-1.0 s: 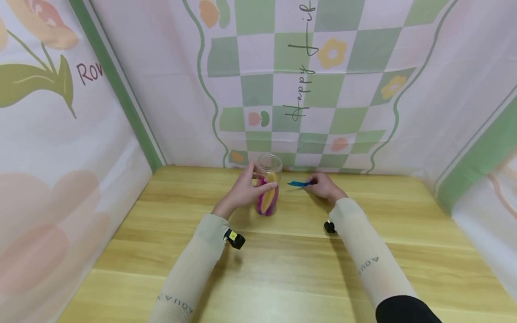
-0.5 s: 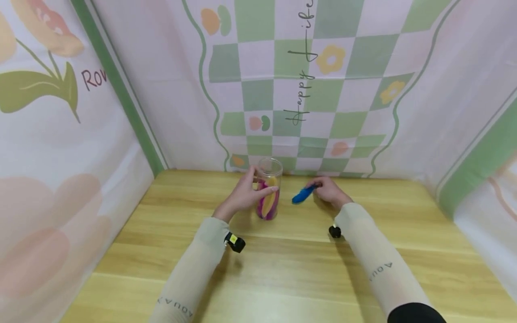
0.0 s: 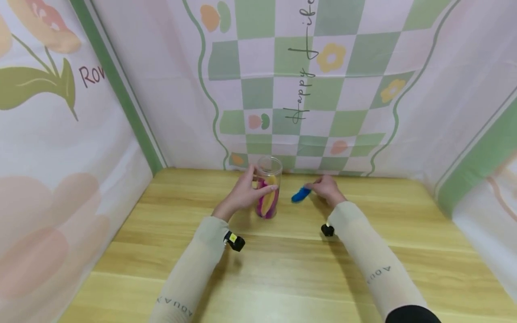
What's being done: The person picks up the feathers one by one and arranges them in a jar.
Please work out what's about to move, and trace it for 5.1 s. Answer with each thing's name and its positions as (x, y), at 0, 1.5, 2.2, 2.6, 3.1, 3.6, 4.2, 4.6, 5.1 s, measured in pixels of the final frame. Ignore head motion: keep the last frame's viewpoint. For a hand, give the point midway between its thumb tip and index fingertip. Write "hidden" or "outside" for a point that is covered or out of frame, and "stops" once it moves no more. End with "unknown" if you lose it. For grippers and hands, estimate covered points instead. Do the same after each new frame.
blue feather: (301, 195) (306, 191) (304, 180) (303, 178) (302, 174) (296, 166) (288, 159) (288, 153) (281, 148)
right hand: (320, 187) (321, 181) (319, 168) (318, 166) (317, 161) (312, 154) (302, 146) (302, 140) (297, 135)

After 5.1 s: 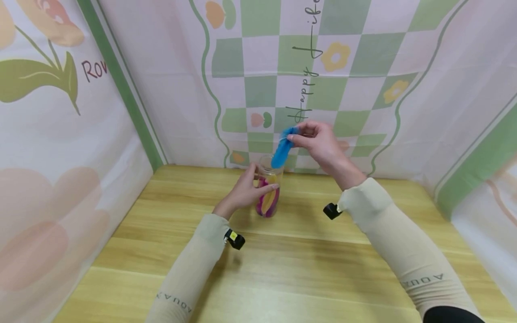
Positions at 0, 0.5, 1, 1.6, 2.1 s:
blue feather: (284, 147) (278, 154) (276, 161) (273, 164) (273, 167)
right hand: (300, 134) (292, 142) (289, 148) (285, 151) (284, 154)

